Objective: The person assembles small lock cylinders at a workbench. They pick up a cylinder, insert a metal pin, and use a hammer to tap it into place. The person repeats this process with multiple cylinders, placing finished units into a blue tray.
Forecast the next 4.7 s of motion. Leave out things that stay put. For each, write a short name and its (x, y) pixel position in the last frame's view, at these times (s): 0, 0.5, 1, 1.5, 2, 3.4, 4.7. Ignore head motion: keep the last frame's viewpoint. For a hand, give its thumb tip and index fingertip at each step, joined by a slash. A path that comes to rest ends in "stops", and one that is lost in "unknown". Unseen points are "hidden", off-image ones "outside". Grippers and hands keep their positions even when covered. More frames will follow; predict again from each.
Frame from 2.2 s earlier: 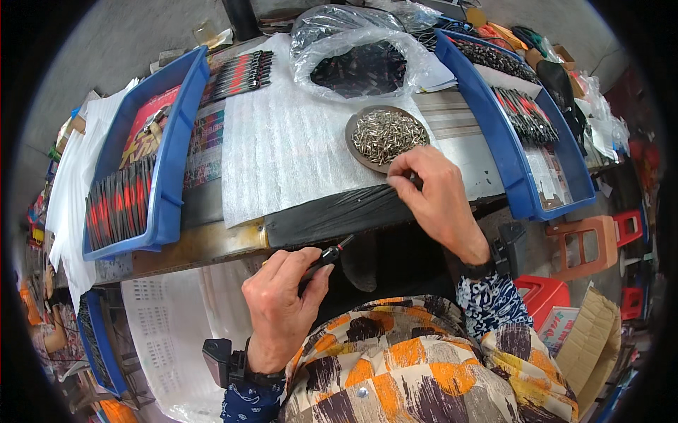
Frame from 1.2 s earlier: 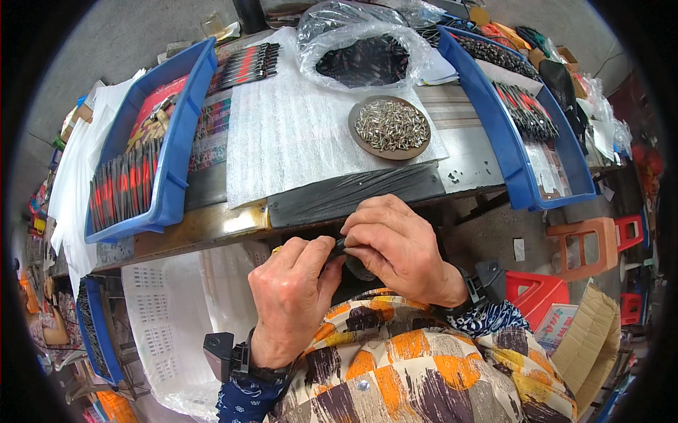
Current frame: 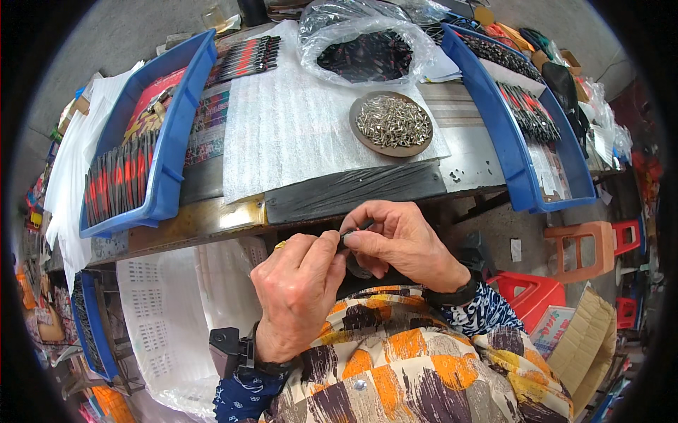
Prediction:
black and red compass-like tool with black cap: (343, 239) (342, 236) (343, 246) (343, 243) (342, 247) (348, 231) (240, 96)
left hand: (335, 254)/(335, 233) (330, 254)/(331, 234) (335, 257)/(336, 240) (336, 254)/(335, 236) (334, 257)/(335, 240) (338, 239)/(342, 224) (234, 103)/(236, 90)
right hand: (347, 238)/(346, 240) (342, 236)/(341, 233) (347, 237)/(345, 241) (350, 235)/(347, 235) (350, 234)/(346, 240) (355, 218)/(352, 226) (410, 179)/(405, 173)

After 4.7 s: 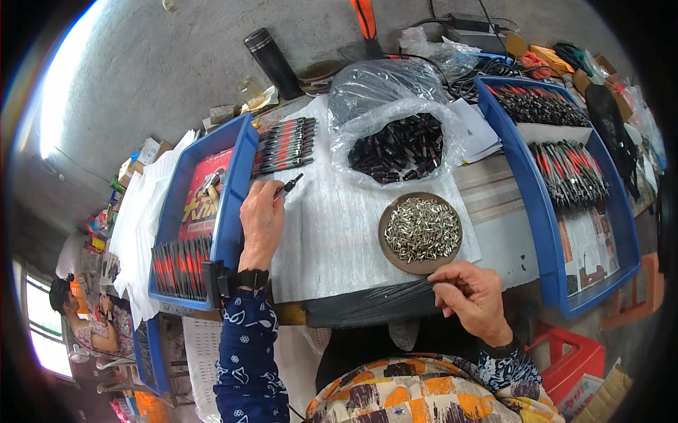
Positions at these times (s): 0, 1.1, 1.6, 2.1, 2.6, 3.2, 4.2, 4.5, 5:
black and red compass-like tool with black cap: (284, 190) (288, 171) (282, 173) stops
flat gray metal leg with red stripe: hidden hidden hidden hidden hidden (185, 271) (267, 285) (269, 289) (285, 299)
left hand: (279, 198)/(279, 186) (283, 176)/(288, 167) (212, 256)/(209, 245) (204, 255)/(195, 233) (194, 254)/(190, 243) (187, 278)/(180, 263) (270, 289)/(268, 277) (276, 287)/(274, 276) (289, 303)/(283, 288)
right hand: (435, 288)/(431, 281) (444, 288)/(439, 279) (455, 272)/(450, 265) (446, 280)/(441, 278) (521, 261)/(523, 254) (555, 134)/(557, 132) (523, 81)/(525, 71) (538, 84)/(544, 73) (512, 113)/(513, 108)

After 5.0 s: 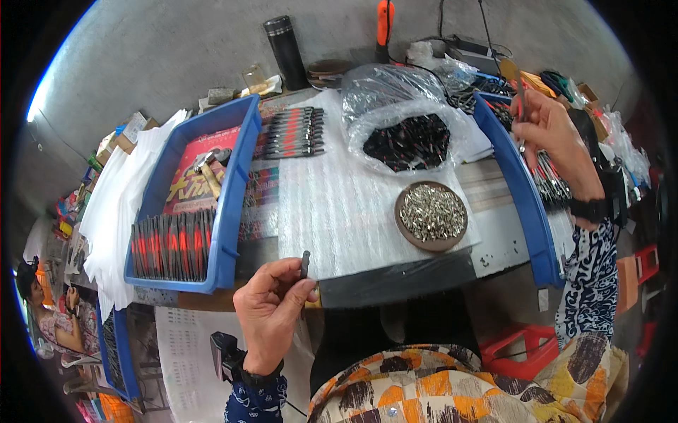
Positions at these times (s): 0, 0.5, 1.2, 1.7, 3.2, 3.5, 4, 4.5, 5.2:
flat gray metal leg with red stripe: (303, 277) (349, 323) (380, 326) (383, 326) (249, 372) (291, 321) (340, 333) (328, 390) (290, 361)
gray and red metal leg with pointed tip: (522, 111) (450, 295) (391, 327) (392, 329) (266, 373) (304, 322) (354, 327) (334, 393) (295, 366)
left hand: (307, 281)/(301, 265) (350, 311)/(351, 301) (378, 328)/(380, 315) (381, 326)/(383, 317) (255, 373)/(244, 365) (291, 326)/(284, 313) (340, 341)/(332, 316) (323, 380)/(314, 365) (283, 342)/(280, 332)
right hand: (516, 119)/(515, 117) (444, 307)/(438, 295) (383, 339)/(373, 300) (384, 340)/(374, 299) (271, 383)/(234, 338) (295, 347)/(271, 275) (336, 363)/(320, 277) (439, 321)/(441, 319) (514, 343)/(517, 344)

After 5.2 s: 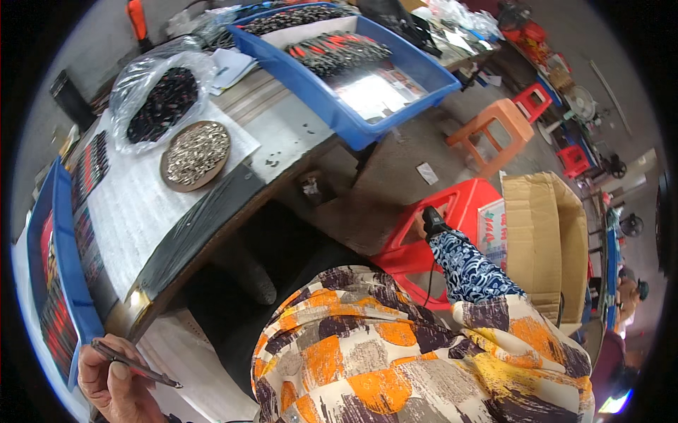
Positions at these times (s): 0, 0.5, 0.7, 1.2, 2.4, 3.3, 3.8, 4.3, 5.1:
flat gray metal leg with red stripe: (131, 365) (138, 363) (142, 363) (149, 368) (155, 321) (78, 299) (68, 294) (72, 283) (108, 352)
gray and red metal leg with pointed tip: (139, 368) (145, 365) (148, 367) (152, 371) (143, 340) (67, 331) (59, 325) (64, 308) (160, 238)
left hand: (109, 349)/(110, 342) (125, 361)/(124, 350) (124, 353)/(123, 345) (138, 363)/(131, 356) (145, 302)/(146, 294) (59, 284)/(61, 269) (49, 283)/(51, 266) (57, 273)/(59, 263) (95, 347)/(93, 336)
right hand: (418, 225)/(421, 224) (420, 235)/(426, 232) (420, 240)/(428, 232) (418, 249)/(425, 241) (126, 285)/(121, 280) (43, 265)/(43, 266) (34, 258)/(35, 261) (68, 286)/(57, 264) (161, 224)/(158, 208)

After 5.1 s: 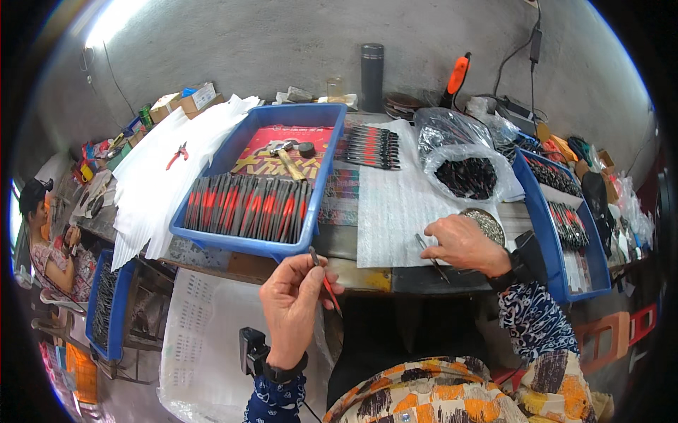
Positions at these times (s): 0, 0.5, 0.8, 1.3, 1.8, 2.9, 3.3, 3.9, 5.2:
flat gray metal leg with red stripe: (326, 282) (311, 297) (304, 297) (304, 293) (317, 296) (347, 239) (366, 201) (371, 196) (377, 200)
small dark round metal anvil: (307, 150) (307, 150) (308, 151) (355, 143) (386, 224) stops
hammer with wooden handle: (287, 161) (287, 161) (287, 161) (287, 161) (287, 161) (368, 134) (451, 191) (442, 198) (445, 183)
left hand: (317, 267)/(323, 259) (313, 293)/(312, 281) (305, 298)/(303, 286) (304, 292)/(305, 278) (319, 296)/(317, 287) (352, 240)/(351, 237) (368, 198)/(365, 191) (373, 192)/(369, 184) (378, 201)/(376, 194)
right hand: (425, 249)/(433, 238) (315, 144)/(315, 139) (317, 157)/(306, 146) (361, 150)/(367, 140) (329, 163)/(332, 155) (396, 154)/(400, 155) (474, 209)/(470, 207) (466, 216)/(463, 215) (469, 210)/(465, 207)

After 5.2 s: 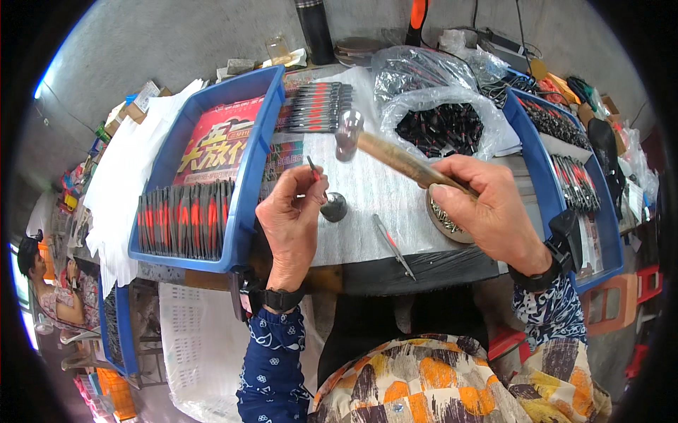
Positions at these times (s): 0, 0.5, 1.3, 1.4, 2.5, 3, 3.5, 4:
flat gray metal leg with red stripe: (319, 180) (323, 176) (327, 177) (328, 177) (286, 257) (257, 279) (266, 287) (266, 299)
hammer with wooden handle: (392, 155) (341, 137) (366, 57) (355, 50) (218, 120) (231, 140) stops
left hand: (320, 181)/(317, 173) (325, 183)/(322, 180) (327, 184)/(325, 181) (327, 184)/(325, 181) (294, 268)/(281, 261) (263, 288)/(252, 279) (270, 297)/(261, 290) (271, 307)/(261, 300)
right hand: (433, 191)/(431, 183) (392, 176)/(394, 156) (435, 165)/(420, 132) (449, 155)/(429, 116) (232, 116)/(235, 109) (253, 119)/(253, 115) (350, 214)/(337, 192) (256, 131)/(244, 121)

